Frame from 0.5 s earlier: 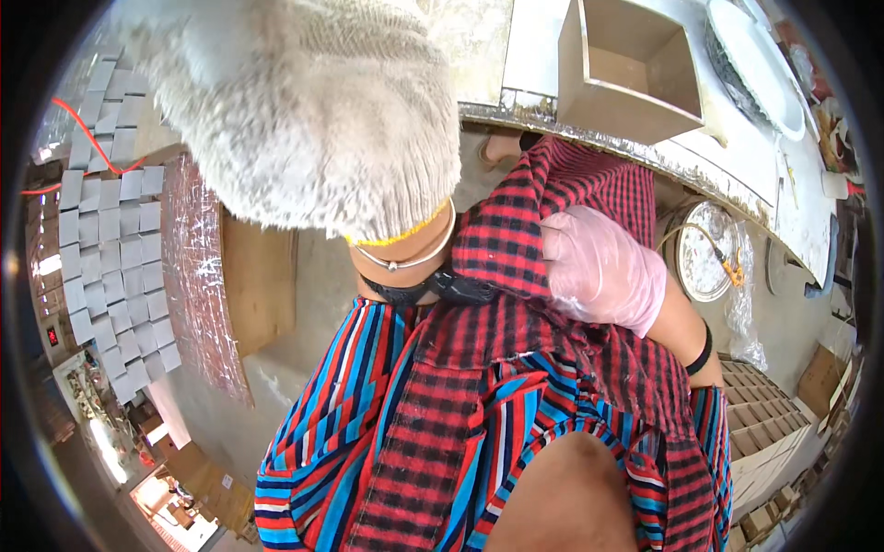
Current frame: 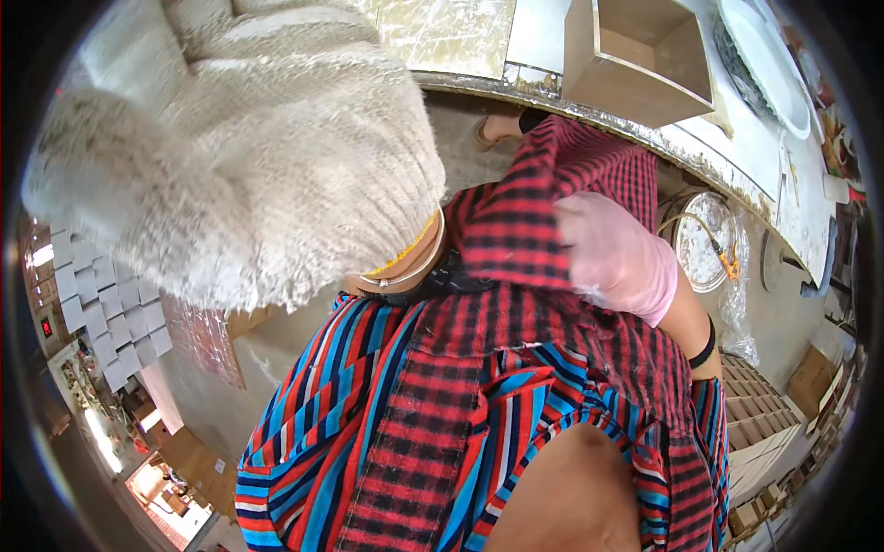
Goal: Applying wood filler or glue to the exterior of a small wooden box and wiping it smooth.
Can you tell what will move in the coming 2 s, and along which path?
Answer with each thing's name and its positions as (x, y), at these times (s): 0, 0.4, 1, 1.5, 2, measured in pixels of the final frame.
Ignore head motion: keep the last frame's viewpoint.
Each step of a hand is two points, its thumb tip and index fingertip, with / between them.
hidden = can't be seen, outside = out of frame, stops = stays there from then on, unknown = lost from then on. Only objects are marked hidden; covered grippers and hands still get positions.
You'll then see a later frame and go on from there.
left hand: (233, 71)/(222, 20) (214, 55)/(208, 5) (186, 63)/(187, 8) (177, 48)/outside (164, 28)/outside
right hand: (558, 281)/(557, 268) (573, 264)/(574, 253) (555, 276)/(557, 265) (558, 246)/(544, 222) (566, 255)/(569, 241)

